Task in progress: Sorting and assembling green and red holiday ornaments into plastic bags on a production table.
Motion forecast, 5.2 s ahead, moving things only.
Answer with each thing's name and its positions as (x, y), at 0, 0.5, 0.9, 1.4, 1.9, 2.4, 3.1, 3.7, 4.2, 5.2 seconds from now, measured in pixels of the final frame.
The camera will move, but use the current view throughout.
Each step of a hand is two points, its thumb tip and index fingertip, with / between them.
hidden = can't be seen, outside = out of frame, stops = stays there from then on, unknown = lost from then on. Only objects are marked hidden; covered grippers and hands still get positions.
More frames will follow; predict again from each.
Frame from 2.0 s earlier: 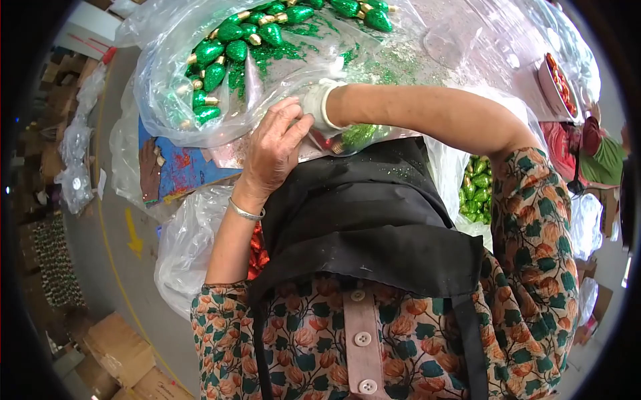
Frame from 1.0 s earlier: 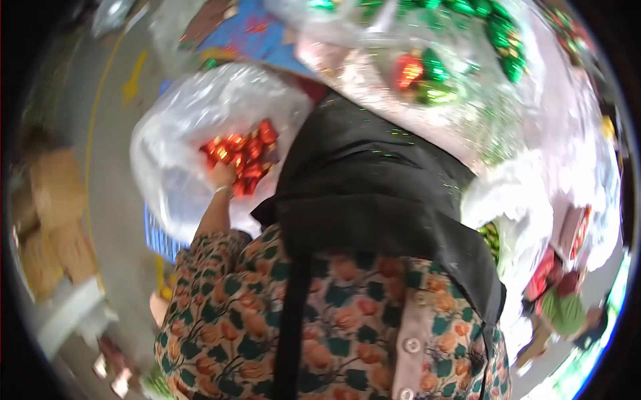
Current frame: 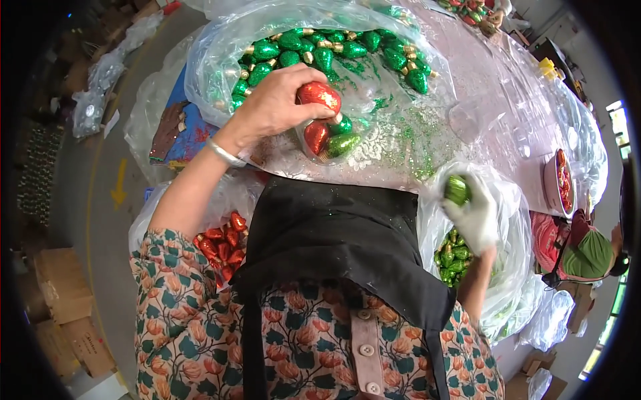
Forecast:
clear plastic tub: (329, 136) (329, 136) (322, 149) (330, 154) (340, 165) (341, 160) (332, 147) (329, 143) (333, 136) (327, 151)
red glitter bulb ornament: (317, 136) hidden hidden hidden (322, 167) hidden hidden hidden (322, 129) (322, 129)
dark green glitter bulb ornament: (340, 124) (340, 124) (342, 131) (346, 139) (352, 141) (352, 149) (349, 138) (347, 138) (350, 148) (350, 148)
lime green glitter bulb ornament: (343, 144) (343, 144) (322, 163) (331, 169) (353, 173) (348, 177) (332, 160) (323, 153) (314, 147) (314, 147)
red glitter bulb ornament: (319, 97) (334, 113) (333, 148) (331, 152) (344, 156) (329, 164) (326, 140) (327, 155) stops
lime green glitter bulb ornament: (457, 190) (342, 174) (358, 149) (353, 101) (370, 95) (436, 142) (390, 125) (396, 119) (399, 114) (329, 109)
left hand: (325, 110)/(322, 81) (344, 125)/(324, 106) (319, 151)/(321, 137) (321, 160)/(332, 137) (341, 162)/(337, 142) (342, 164)/(326, 149) (337, 142)/(329, 130) (326, 152)/(334, 146) (323, 115)/(320, 93) (305, 123)/(303, 97)
right hand: (446, 200)/(458, 181) (347, 191)/(346, 157) (352, 168)/(350, 139) (348, 101)/(360, 89) (365, 95)/(378, 82) (434, 135)/(447, 123) (361, 159)/(360, 152) (373, 140)/(378, 131) (400, 120)/(403, 106) (321, 113)/(339, 93)

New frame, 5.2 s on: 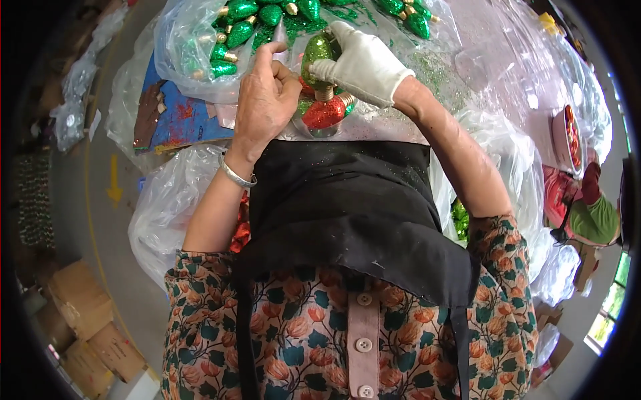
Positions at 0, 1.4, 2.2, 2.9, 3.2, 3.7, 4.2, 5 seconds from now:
clear plastic tub: (324, 108) (329, 104) (336, 96) (330, 91) (333, 98) (354, 96) (352, 96) (328, 103)
red glitter bulb ornament: (324, 113) hidden (327, 88) (319, 86) (323, 89) (332, 109) stops
lime green glitter bulb ornament: (320, 60) (325, 66) hidden hidden hidden (349, 85) stops
left hand: (294, 79)/(287, 51) (364, 136)/(327, 118) (340, 128)/(342, 122) (349, 125)/(356, 111) (344, 125)/(354, 112) (336, 118)/(334, 107) (338, 106)/(328, 82) (303, 74)/(301, 65)
right hand: (312, 65)/(329, 40) (328, 70)/(332, 51) (344, 65)/(341, 45) (339, 85)/(339, 77) (336, 84)/(340, 79) (491, 130)/(498, 126) (458, 205)/(462, 206) (338, 66)/(334, 43)

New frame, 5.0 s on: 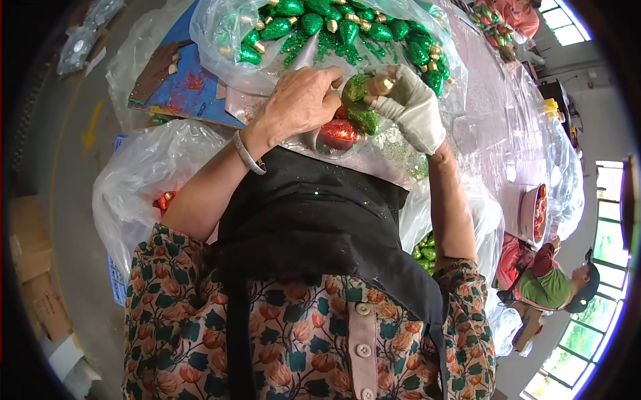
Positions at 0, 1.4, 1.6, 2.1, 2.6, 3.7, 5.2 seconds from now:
red glitter bulb ornament: (340, 112) (340, 112) (340, 112) hidden hidden hidden (343, 98)
lime green glitter bulb ornament: (360, 90) (424, 118) stops
dark green glitter bulb ornament: hidden (426, 56) (378, 76) (359, 96) (344, 112) hidden hidden
left hand: (331, 92)/(332, 82) (290, 126)/(287, 111) (336, 102)/(324, 91) (328, 93)/(326, 90) (326, 94)/(326, 92) (309, 94)/(304, 88) (339, 110)/(358, 79)
right hand: (367, 96)/(370, 75) (426, 60)/(427, 52) (383, 84)/(384, 46) (363, 109)/(342, 93) (356, 113)/(337, 101) (338, 121)/(344, 107) (355, 133)/(354, 130)

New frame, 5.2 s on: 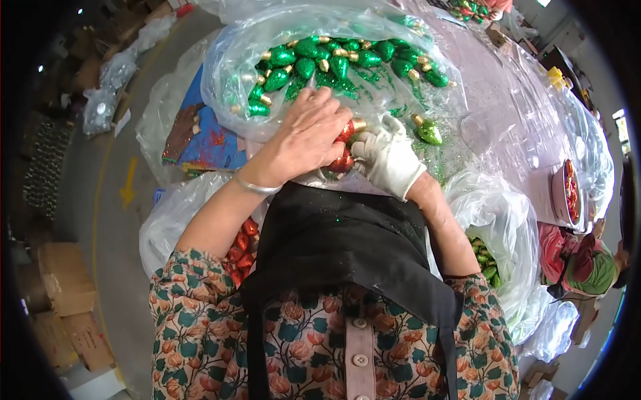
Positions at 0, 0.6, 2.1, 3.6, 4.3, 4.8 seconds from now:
red glitter bulb ornament: (345, 130) (338, 115) (320, 124) (332, 120) (331, 119) hidden
lime green glitter bulb ornament: (365, 135) (354, 131) (351, 135) (351, 135) (351, 135) hidden
lime green glitter bulb ornament: (429, 132) (429, 132) (415, 99) (341, 155) (339, 154) (349, 150)
dark green glitter bulb ornament: hidden hidden hidden hidden (396, 68) (349, 112)
left hand: (338, 142)/(347, 111) (347, 122)/(342, 98) (320, 131)/(314, 111) (333, 150)/(334, 132) (335, 153)/(329, 136) (345, 138)/(345, 94)
right hand: (361, 160)/(360, 157) (360, 159)/(359, 158) (423, 90)/(409, 85) (424, 90)/(430, 90) (400, 77)/(398, 77) (353, 119)/(367, 104)

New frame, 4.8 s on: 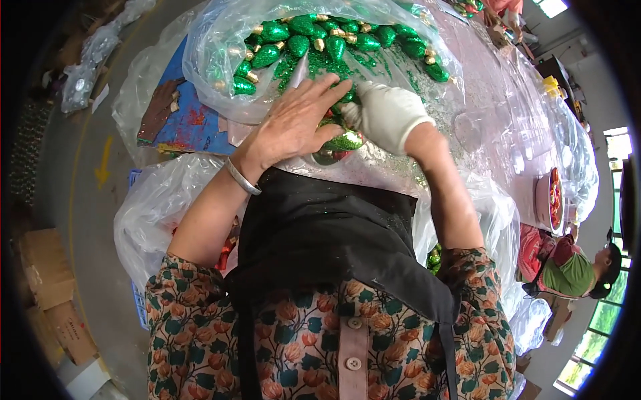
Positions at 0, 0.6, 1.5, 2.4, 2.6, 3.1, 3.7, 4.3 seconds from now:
clear plastic tub: (335, 138) (340, 141) (421, 102) (483, 75) stops
red glitter bulb ornament: hidden hidden (444, 69) (499, 57) hidden hidden hidden hidden
dark green glitter bulb ornament: hidden hidden (417, 123) (491, 84) hidden hidden hidden hidden
red glitter bulb ornament: (340, 153) (326, 157) (419, 117) (482, 76) stops
lime green glitter bulb ornament: (342, 140) (336, 143) (431, 92) (488, 62) stops
dark green glitter bulb ornament: (344, 98) (355, 98) (461, 94) (500, 74) stops
clear plastic tub: hidden hidden (541, 162) (478, 130) (461, 140) (355, 131) stops
left hand: (339, 127)/(343, 79) (339, 125)/(352, 104) (320, 119)/(320, 72) (196, 207)/(193, 203) (190, 225)/(191, 221) (208, 256)/(202, 257) (202, 227)/(199, 228) (260, 52)/(257, 34)
right hand: (349, 107)/(364, 91) (362, 129)/(368, 122) (448, 116)/(450, 112) (486, 112)/(498, 115) (466, 123)/(470, 124) (390, 138)/(386, 125) (375, 152)/(377, 137) (471, 256)/(474, 258)

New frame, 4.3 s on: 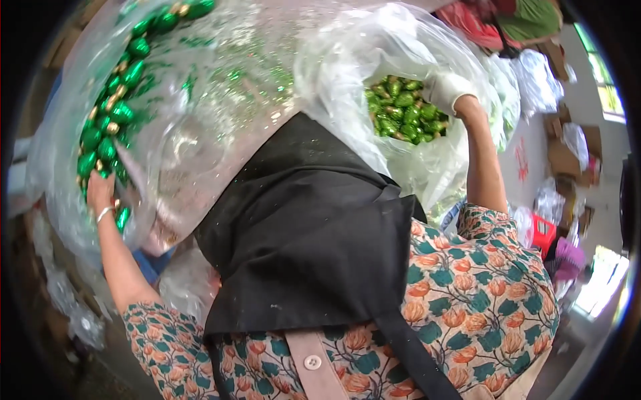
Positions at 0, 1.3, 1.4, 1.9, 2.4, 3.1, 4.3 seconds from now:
clear plastic tub: (196, 145) (196, 145) (196, 145) (196, 145) (195, 169) (204, 175) (187, 190)
red glitter bulb ornament: hidden (162, 170) (172, 168) (176, 168) (176, 168) (209, 193) (198, 199)
dark green glitter bulb ornament: hidden (136, 129) (144, 134) (161, 173) (169, 185) (181, 188) (169, 190)
lime green glitter bulb ornament: hidden (170, 134) (174, 138) (187, 151) (180, 169) (191, 185) (191, 185)
left hand: (111, 174)/(95, 169) (151, 129)/(121, 117) (154, 134)/(129, 119) (172, 187)/(162, 183) (182, 208)/(175, 203) (189, 222)/(186, 216) (232, 289)/(226, 289)
right hand: (421, 92)/(426, 90) (187, 141)/(157, 111) (191, 138)/(157, 118) (210, 153)/(200, 142) (193, 165)/(190, 150) (177, 173)/(177, 169) (245, 134)/(235, 122)

